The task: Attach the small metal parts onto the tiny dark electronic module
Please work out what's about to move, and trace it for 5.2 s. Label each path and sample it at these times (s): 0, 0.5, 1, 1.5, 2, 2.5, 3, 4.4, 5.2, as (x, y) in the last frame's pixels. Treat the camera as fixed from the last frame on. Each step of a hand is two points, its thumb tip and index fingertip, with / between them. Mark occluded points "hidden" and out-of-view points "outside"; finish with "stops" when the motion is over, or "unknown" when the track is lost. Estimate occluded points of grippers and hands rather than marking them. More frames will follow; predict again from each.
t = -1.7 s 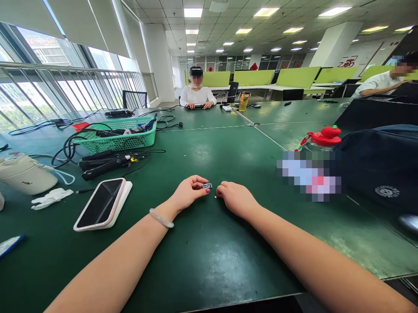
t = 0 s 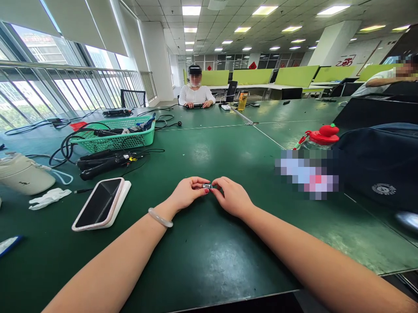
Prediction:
tiny dark electronic module: (207, 186) (207, 189) (187, 178) hidden hidden hidden (199, 186) hidden (201, 183)
left hand: (211, 192)/(209, 184) (209, 190)/(211, 185) (192, 181)/(193, 176) (149, 180)/(150, 176) (153, 177)/(153, 174) (167, 176)/(168, 177) (205, 186)/(203, 190) (202, 177)/(199, 185) (205, 184)/(207, 180)
right hand: (212, 189)/(213, 187) (209, 194)/(211, 190) (210, 189)/(211, 186) (214, 190)/(212, 189) (214, 191)/(211, 189) (214, 193)/(211, 192) (213, 194)/(210, 185) (211, 196)/(209, 196) (212, 192)/(211, 190)

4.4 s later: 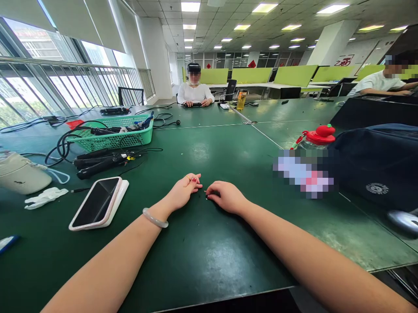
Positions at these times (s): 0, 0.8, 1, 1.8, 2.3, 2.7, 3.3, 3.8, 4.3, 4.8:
tiny dark electronic module: hidden (200, 183) (202, 184) (207, 187) (207, 188) (207, 188) (207, 190) (199, 186) (196, 183) (199, 187)
left hand: (200, 177)/(197, 185) (203, 183)/(205, 179) (206, 188)/(206, 179) (210, 195)/(210, 185) (211, 196)/(210, 185) (210, 196)/(210, 181) (211, 198)/(211, 181) (202, 189)/(209, 180) (200, 186)/(200, 183) (200, 189)/(204, 185)
right hand: (209, 196)/(207, 196) (210, 191)/(209, 189) (211, 188)/(209, 186) (210, 187)/(209, 188) (210, 186)/(210, 188) (210, 186)/(210, 188) (208, 189)/(208, 190) (212, 185)/(209, 189) (213, 194)/(210, 192) (216, 190)/(213, 192)

